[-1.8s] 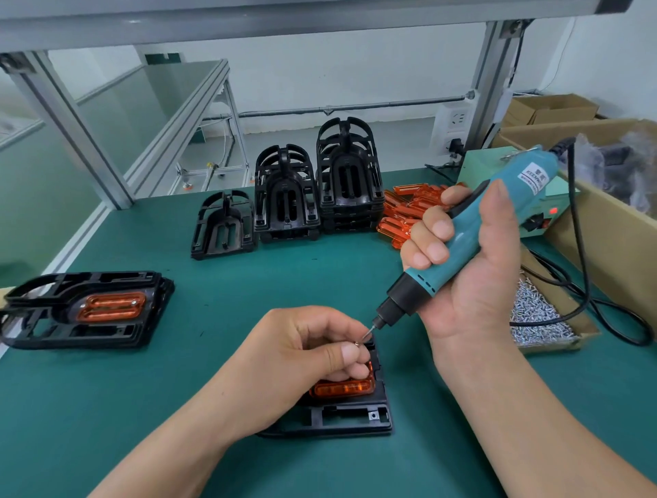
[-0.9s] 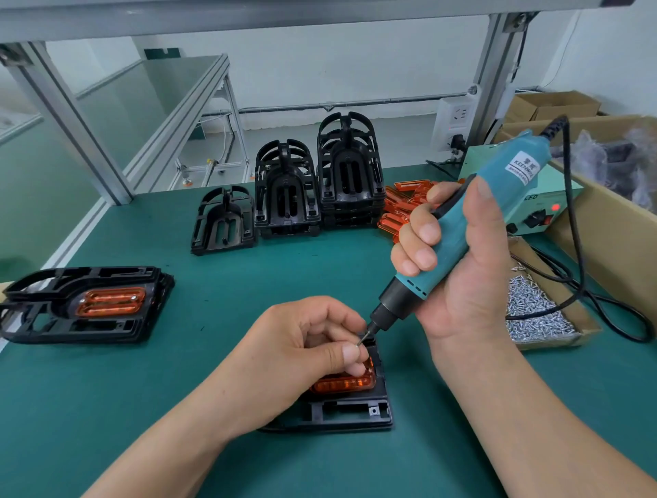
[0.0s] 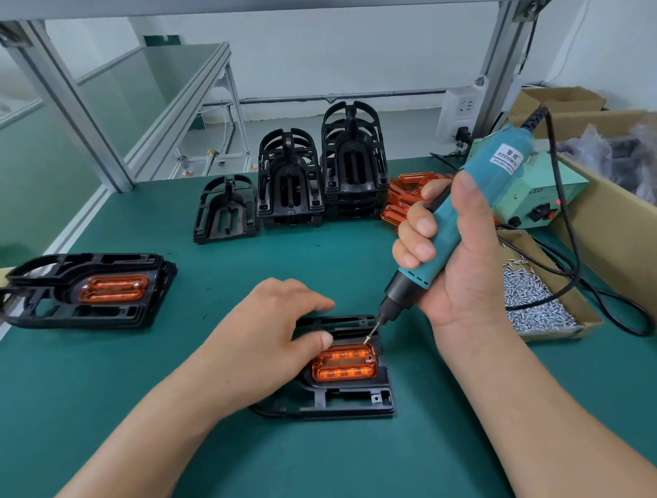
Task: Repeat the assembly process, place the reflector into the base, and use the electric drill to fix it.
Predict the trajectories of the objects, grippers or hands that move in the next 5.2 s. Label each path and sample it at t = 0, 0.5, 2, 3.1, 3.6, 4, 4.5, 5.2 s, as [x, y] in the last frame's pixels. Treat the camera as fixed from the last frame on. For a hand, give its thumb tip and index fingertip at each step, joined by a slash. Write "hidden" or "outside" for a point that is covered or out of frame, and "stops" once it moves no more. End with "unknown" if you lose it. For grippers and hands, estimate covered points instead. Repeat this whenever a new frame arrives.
teal electric screwdriver: [459, 218] [439, 215] [374, 221] [469, 190] [612, 196] [606, 204] [616, 208] [583, 204]
black plastic base with orange reflector: [326, 372] [327, 373] [324, 375] [323, 383] stops
small silver screw: [366, 341] [371, 357] hidden [373, 361] stops
left hand: [331, 331]/[336, 297] [344, 339]/[334, 309] [344, 343]/[334, 315] [345, 354]/[325, 328] [377, 304]/[377, 304] [480, 302]/[470, 303] [470, 301]/[462, 309] [393, 281]/[414, 281]
right hand: [453, 180]/[426, 199] [414, 196]/[392, 214] [323, 248]/[340, 267] [434, 170]/[408, 190] [623, 153]/[586, 171] [621, 163]/[584, 179] [631, 168]/[595, 183] [595, 163]/[563, 178]

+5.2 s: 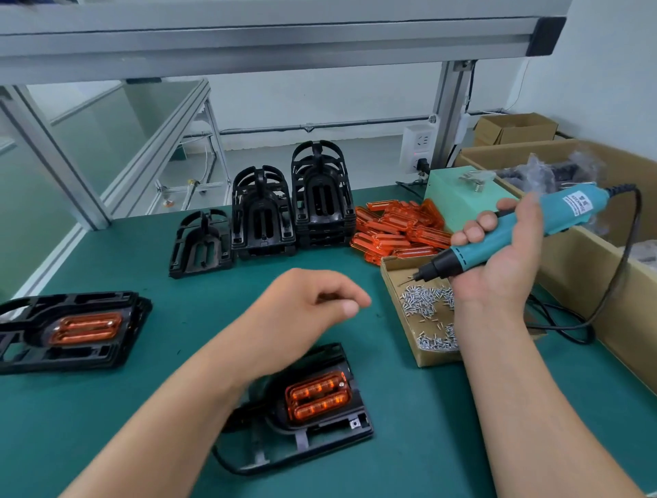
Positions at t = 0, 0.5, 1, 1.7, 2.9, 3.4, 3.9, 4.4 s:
teal electric screwdriver: [515, 230] [434, 239] [434, 239] [425, 239] [341, 274] [247, 284] [267, 278] [284, 270]
black plastic base with orange reflector: [296, 413] [296, 413] [296, 413] [296, 413] [290, 415] [282, 421] stops
small silver screw: hidden [327, 337] [330, 330] [330, 330] [290, 402] stops
left hand: [355, 307]/[372, 306] [313, 344]/[319, 329] [319, 335]/[319, 324] [319, 340]/[317, 327] [281, 375]/[284, 364] [269, 377]/[262, 375] [272, 380]/[260, 378] [274, 378]/[265, 380]
right hand: [520, 195]/[497, 209] [452, 201]/[420, 213] [454, 202]/[419, 211] [438, 202]/[404, 215] [313, 266]/[300, 270] [202, 317]/[218, 321] [213, 314]/[236, 326] [242, 298]/[229, 287]

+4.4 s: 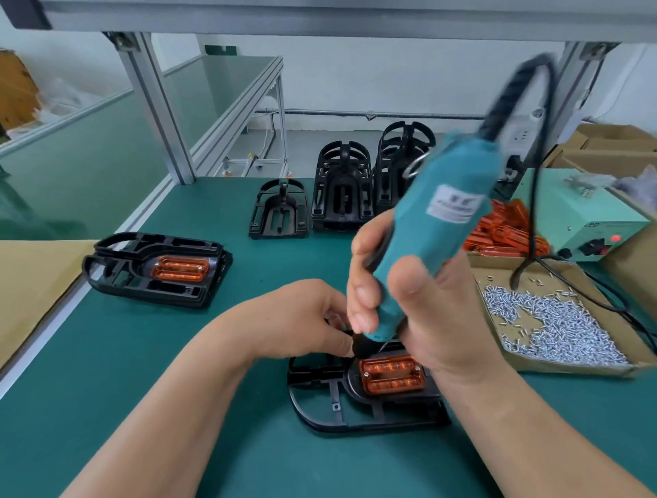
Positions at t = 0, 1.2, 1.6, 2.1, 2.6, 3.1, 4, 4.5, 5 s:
teal electric screwdriver: [426, 234] [520, 237] [508, 239] [501, 241] [500, 242] [499, 241] [510, 234] [527, 233] [572, 233]
black plastic base with orange reflector: [366, 386] [312, 318] [168, 262] [162, 259] [160, 241] [171, 207] stops
black plastic base with orange reflector: [158, 269] [158, 269] [158, 269] [158, 269] [170, 271] [183, 233] [172, 230] stops
black plastic base frame: [279, 209] [279, 209] [279, 209] [279, 209] [279, 209] [279, 209] [281, 208] [294, 262] [345, 315]
left hand: [351, 347]/[350, 346] [323, 349]/[339, 266] [170, 297]/[197, 222] [155, 292]/[199, 233] [173, 286]/[209, 233] [184, 242]/[214, 202] [263, 243]/[271, 238] [280, 307]/[304, 298] [365, 417]/[381, 398]
right hand: [389, 253]/[352, 245] [551, 204]/[509, 216] [534, 191]/[494, 211] [532, 206]/[494, 223] [526, 199]/[493, 218] [523, 198]/[486, 212] [534, 193]/[490, 211] [553, 192]/[507, 208] [607, 189]/[559, 206]

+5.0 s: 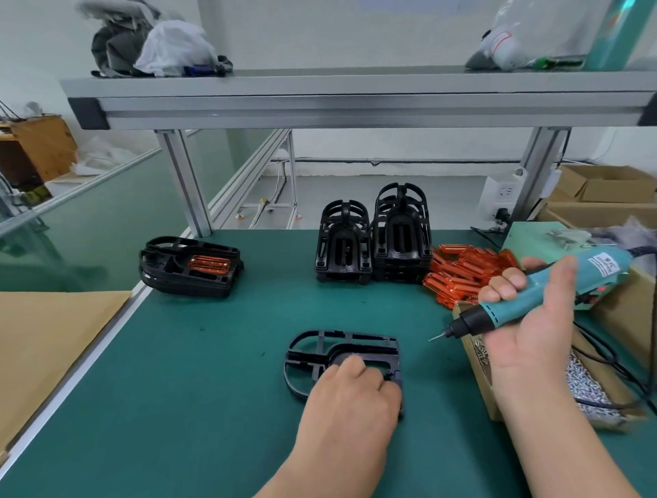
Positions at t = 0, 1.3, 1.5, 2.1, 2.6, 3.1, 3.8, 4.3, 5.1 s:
teal electric screwdriver: [542, 291] [554, 301] [553, 300] [557, 300] [535, 295] [527, 296] stops
black plastic base frame: [344, 365] [391, 400] [391, 400] [391, 400] [391, 400] [391, 400] [382, 407] [382, 405] [386, 418]
orange reflector: hidden hidden hidden [419, 316] [390, 368] [397, 374] [401, 398] [404, 397] [403, 410]
left hand: [362, 468]/[377, 449] [443, 288]/[455, 286] [445, 284]/[456, 278] [394, 301]/[411, 304] [372, 352]/[385, 349] [382, 356]/[383, 364] [397, 374]/[403, 372] [404, 395]/[417, 385] [414, 412]/[430, 383]
right hand: [566, 254]/[529, 266] [587, 266]/[550, 273] [585, 267]/[549, 273] [588, 267]/[551, 272] [559, 261]/[522, 270] [549, 262]/[514, 270] stops

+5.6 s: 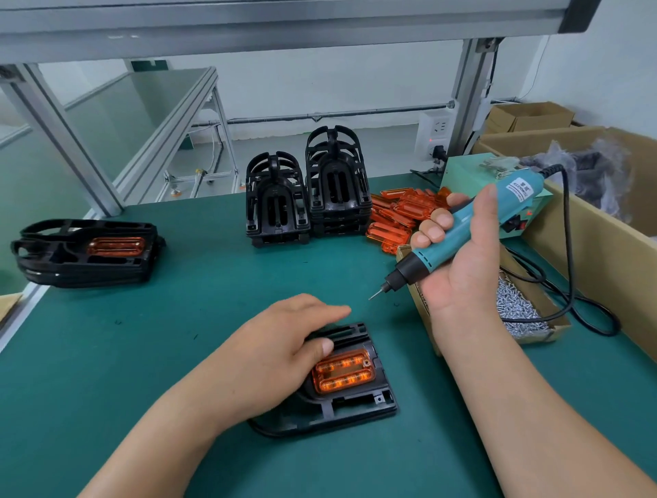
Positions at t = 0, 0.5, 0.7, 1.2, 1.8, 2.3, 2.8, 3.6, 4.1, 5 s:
teal electric screwdriver: [466, 227] [470, 227] [478, 224] [490, 220] [579, 223] [590, 224] [591, 223] [581, 221] [557, 217] [465, 231]
black plastic base frame: [323, 384] [323, 386] [323, 386] [323, 390] [329, 397] stops
small silver screw: hidden hidden hidden hidden hidden hidden hidden hidden [345, 275] [343, 314]
left hand: [327, 337]/[347, 301] [326, 355]/[332, 328] [328, 356]/[332, 332] [331, 362]/[340, 339] [353, 325]/[353, 312] [484, 335]/[457, 327] [469, 322]/[461, 312] [462, 300]/[459, 303] [350, 269]/[352, 275] [339, 313]/[342, 322]
right hand: [484, 188]/[450, 203] [490, 188]/[455, 202] [497, 186]/[464, 200] [504, 180]/[476, 198] [617, 185]/[576, 198] [622, 189]/[584, 199] [625, 188]/[587, 198] [611, 186]/[574, 198] [585, 181]/[545, 192] [474, 188]/[446, 204]

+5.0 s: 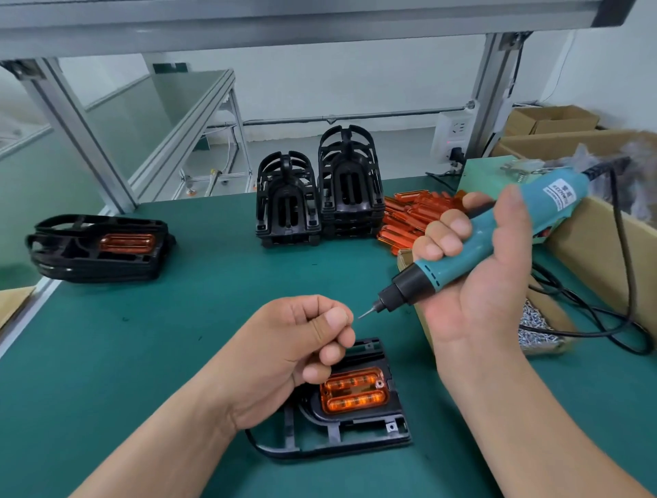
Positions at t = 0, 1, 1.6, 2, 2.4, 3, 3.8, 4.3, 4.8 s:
teal electric screwdriver: [487, 236] [487, 231] [478, 231] [473, 236] [469, 240] [466, 233] [423, 245] [394, 250] [400, 254]
small silver screw: [352, 320] [353, 317] [347, 306] [354, 314] [360, 315] [378, 357] [377, 387] stops
left hand: [348, 319]/[351, 329] [348, 321]/[355, 333] [335, 306]/[346, 323] [340, 313]/[351, 326] [349, 315]/[356, 317] [345, 351]/[333, 316] [357, 366]/[339, 333] stops
right hand: [497, 190]/[467, 208] [496, 187]/[463, 202] [513, 194]/[456, 198] unknown

